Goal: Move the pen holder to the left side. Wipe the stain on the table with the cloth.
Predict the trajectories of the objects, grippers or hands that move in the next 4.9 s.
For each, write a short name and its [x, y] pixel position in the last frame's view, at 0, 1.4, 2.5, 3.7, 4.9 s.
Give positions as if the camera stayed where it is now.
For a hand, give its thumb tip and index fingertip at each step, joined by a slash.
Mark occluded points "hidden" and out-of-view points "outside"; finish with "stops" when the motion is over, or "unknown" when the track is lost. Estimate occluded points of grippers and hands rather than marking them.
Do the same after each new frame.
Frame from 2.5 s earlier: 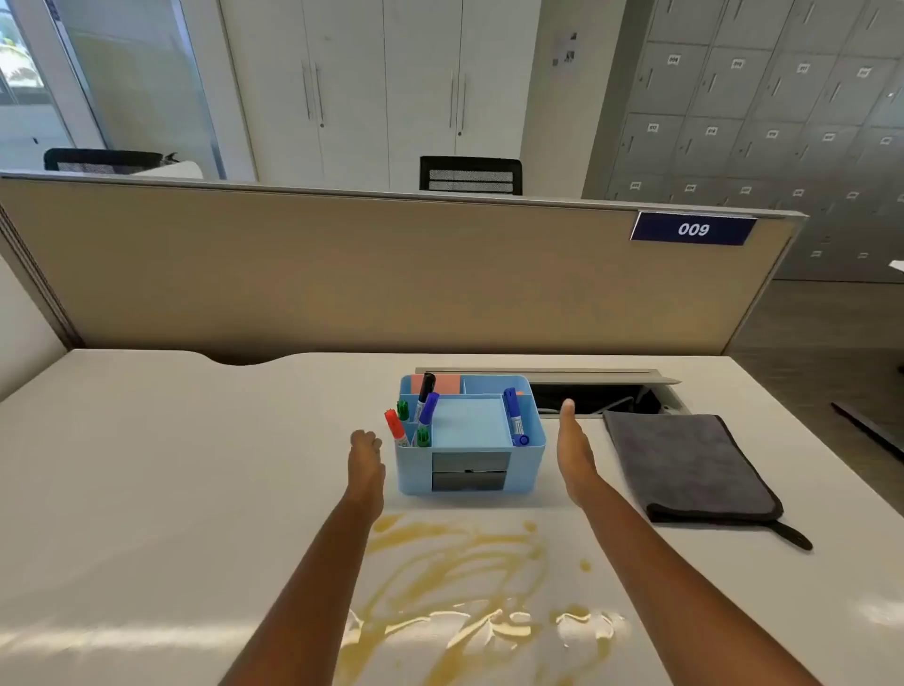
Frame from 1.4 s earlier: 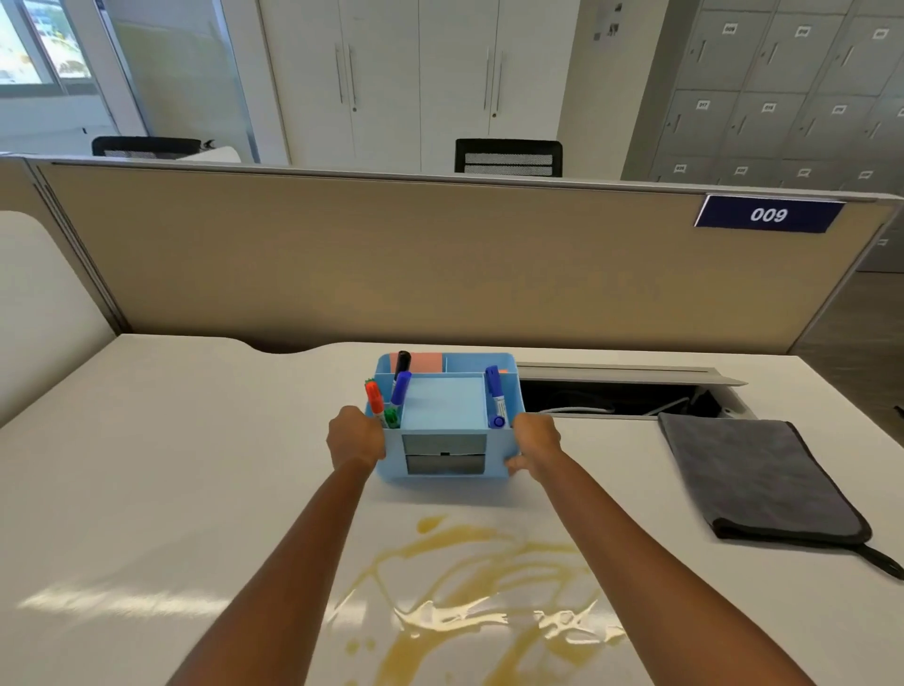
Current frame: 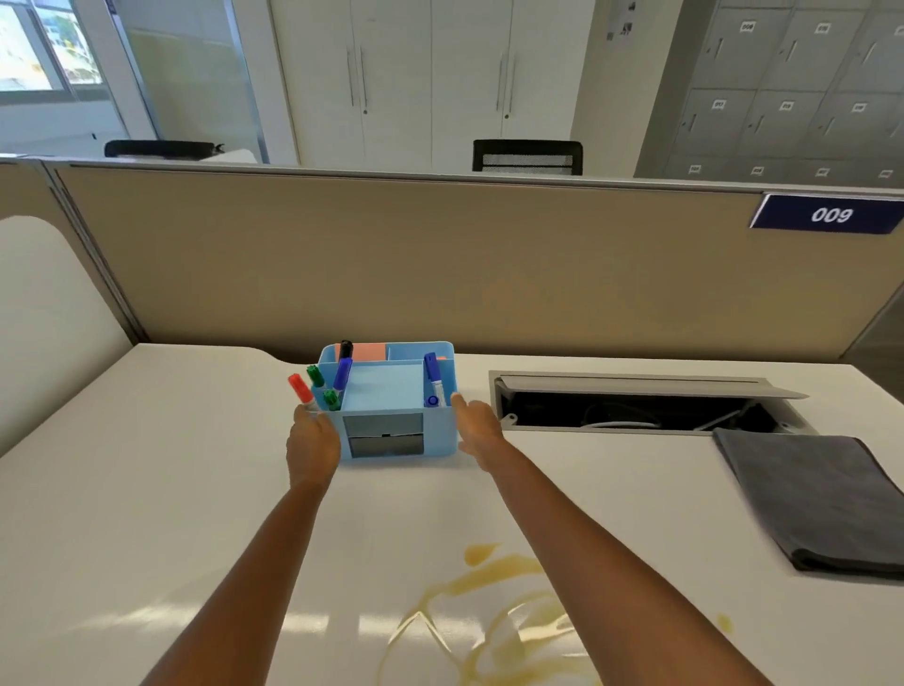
gray cloth with black trim: [821, 504] [803, 444] [524, 562] [496, 568] [699, 577]
left hand: [319, 413]/[311, 410] [370, 613]/[347, 578] [366, 610]/[345, 580] [373, 592]/[334, 598] [352, 623]/[333, 596]
right hand: [456, 396]/[463, 408] [843, 432]/[838, 427] [499, 560]/[521, 497] [456, 623]/[455, 575] [648, 568]/[664, 522]

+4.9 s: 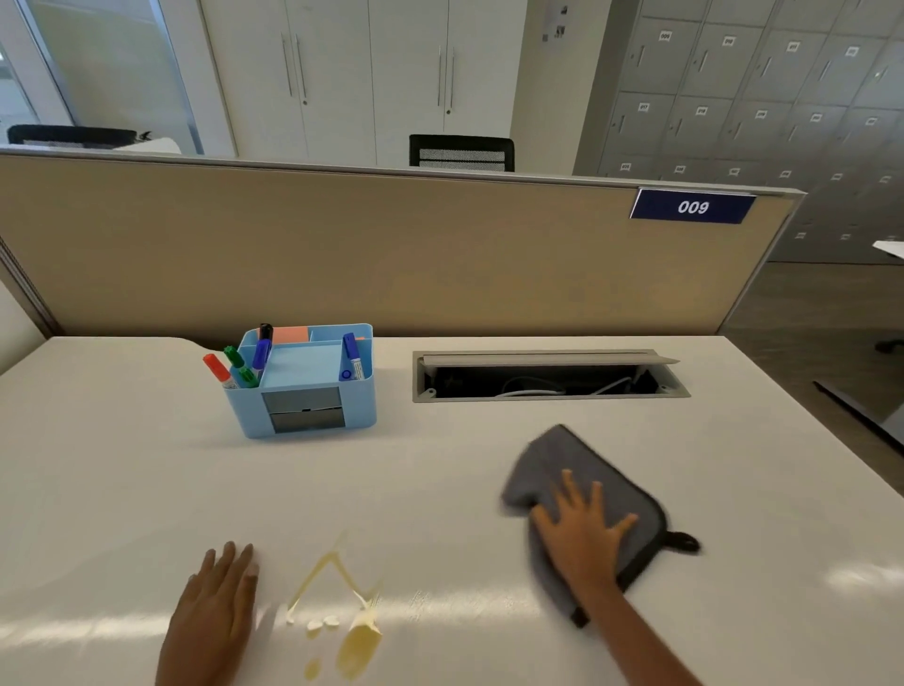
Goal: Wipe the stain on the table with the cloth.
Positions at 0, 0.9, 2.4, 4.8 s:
gray cloth with black trim: [586, 516] [414, 626] [290, 541] [429, 684]
left hand: [261, 568]/[250, 552] [430, 577]/[413, 521] [358, 547]/[306, 487] outside
right hand: [533, 507]/[550, 469] [478, 616]/[473, 615] [631, 594]/[626, 573] [619, 606]/[624, 582]

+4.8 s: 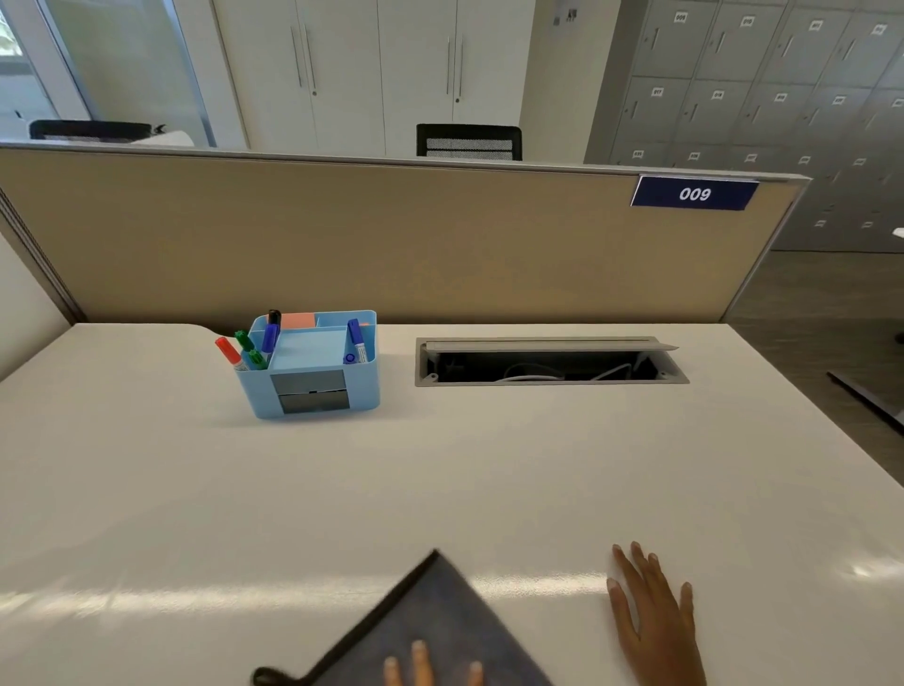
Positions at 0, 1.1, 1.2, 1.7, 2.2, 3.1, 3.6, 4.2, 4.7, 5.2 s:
gray cloth with black trim: [428, 648] [480, 627] [501, 602] [589, 496] [662, 564] [608, 545] [535, 528] [568, 522] [415, 544] [487, 511]
left hand: outside [303, 555]/[288, 547] [302, 542]/[279, 550] [327, 539]/[300, 523] [335, 524]/[324, 489] [341, 495]/[329, 532] [340, 493]/[328, 531] [338, 492]/[330, 529] [354, 487]/[339, 453] [415, 531]/[385, 467]
right hand: [606, 576]/[612, 555] [536, 582]/[558, 589] unknown

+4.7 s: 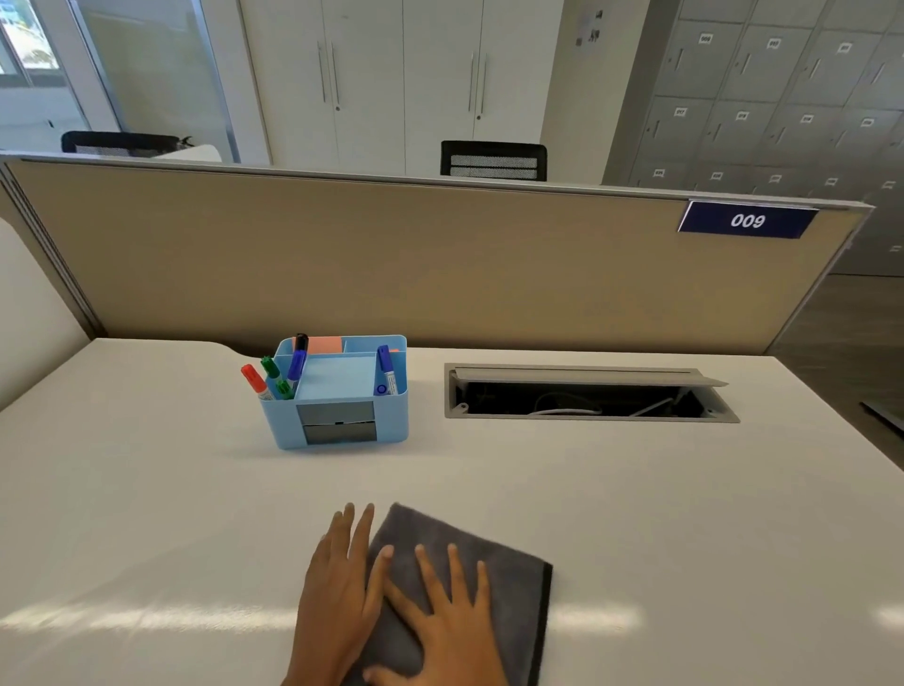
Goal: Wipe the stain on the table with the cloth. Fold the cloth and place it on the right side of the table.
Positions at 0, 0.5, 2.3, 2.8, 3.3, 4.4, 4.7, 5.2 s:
gray cloth with black trim: [452, 605] [531, 568] [482, 675] [507, 663] [533, 651] [711, 468] [708, 475] [716, 475]
left hand: [389, 542]/[369, 498] [456, 597]/[424, 520] unknown
right hand: [369, 665]/[401, 539] [471, 527]/[500, 486] [549, 652]/[540, 603] unknown

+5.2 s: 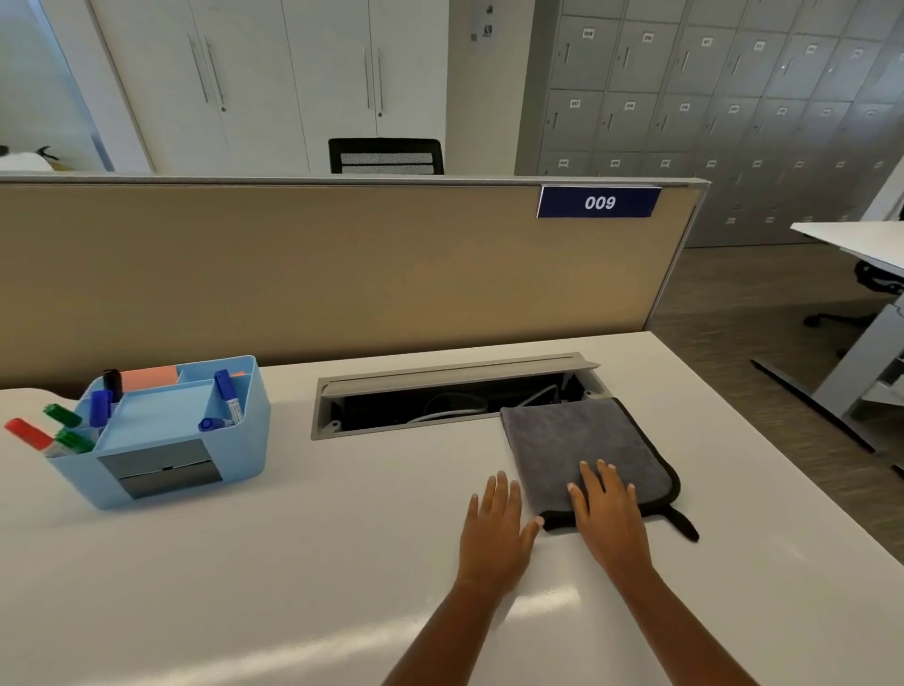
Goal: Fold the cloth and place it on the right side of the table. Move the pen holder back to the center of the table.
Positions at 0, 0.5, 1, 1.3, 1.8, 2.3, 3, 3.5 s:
light blue pen holder with markers: [164, 433] [164, 433] [164, 433] [167, 431] [173, 447] [289, 463] [355, 465] [355, 459]
left hand: [536, 513]/[513, 472] [305, 526]/[296, 494] [107, 470]/[100, 454] [40, 453]/[37, 464] [53, 464]/[72, 478] [178, 475]/[205, 492] [259, 475]/[273, 491] [257, 471]/[274, 485]
right hand: [574, 478]/[589, 465] [394, 544]/[388, 513] [262, 428]/[280, 405] [248, 408]/[261, 418] [244, 428]/[240, 443] [365, 450]/[362, 463] [425, 452]/[432, 461] [430, 453]/[432, 462]

